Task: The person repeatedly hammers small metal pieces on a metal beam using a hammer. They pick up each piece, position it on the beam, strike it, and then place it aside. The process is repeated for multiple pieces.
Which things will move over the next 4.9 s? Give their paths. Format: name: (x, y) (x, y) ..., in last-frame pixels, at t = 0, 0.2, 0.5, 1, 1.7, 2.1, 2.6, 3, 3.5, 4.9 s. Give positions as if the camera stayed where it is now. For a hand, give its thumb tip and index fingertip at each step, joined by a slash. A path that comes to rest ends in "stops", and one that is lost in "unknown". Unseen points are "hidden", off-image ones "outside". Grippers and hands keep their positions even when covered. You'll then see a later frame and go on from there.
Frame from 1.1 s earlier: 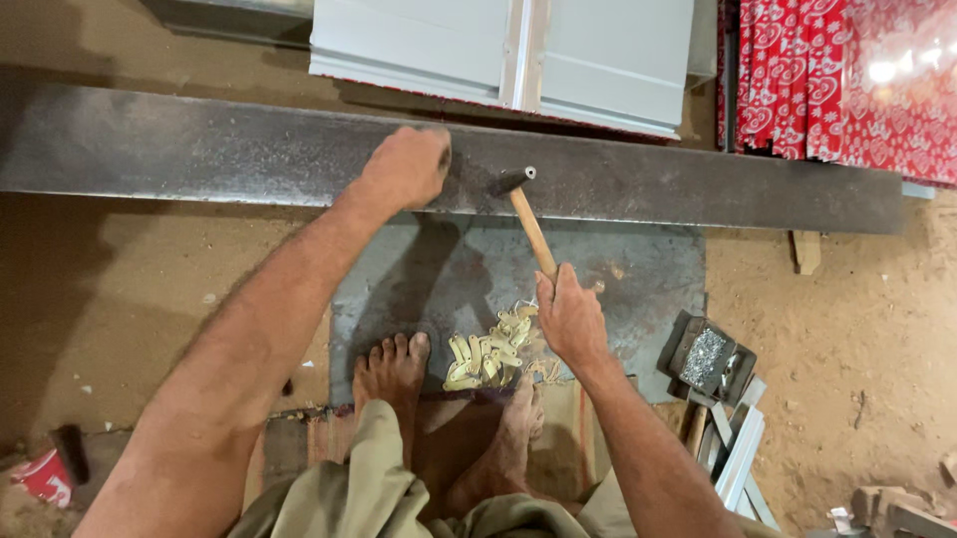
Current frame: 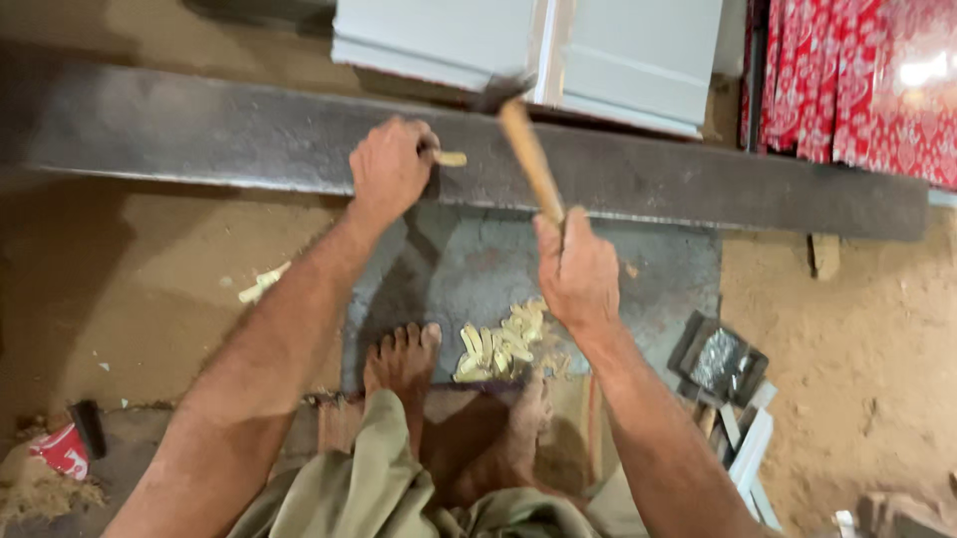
wooden-handled hammer: (529, 154) (517, 184) (567, 191) (582, 218) (583, 219) (581, 218) (574, 182) (549, 196) (518, 204) (562, 119)
small flat brass piece: hidden hidden hidden hidden hidden hidden (450, 169) (451, 168) (450, 168) (445, 149)
left hand: (433, 151)/(431, 146) (432, 151)/(431, 148) (438, 173)/(430, 166) (425, 318)/(433, 309) (456, 341)/(457, 337) (464, 250)/(460, 245) (426, 193)/(435, 163) (428, 193)/(440, 162) (426, 191)/(441, 157) (431, 149)/(432, 142)
right hand: (538, 226)/(555, 235) (531, 230)/(540, 234) (572, 246)/(589, 259) (578, 271)/(595, 283) (580, 271)/(595, 284) (578, 272)/(593, 285) (564, 253)/(579, 259) (542, 249)/(556, 255) (530, 258)/(549, 269) (548, 197)/(557, 208)

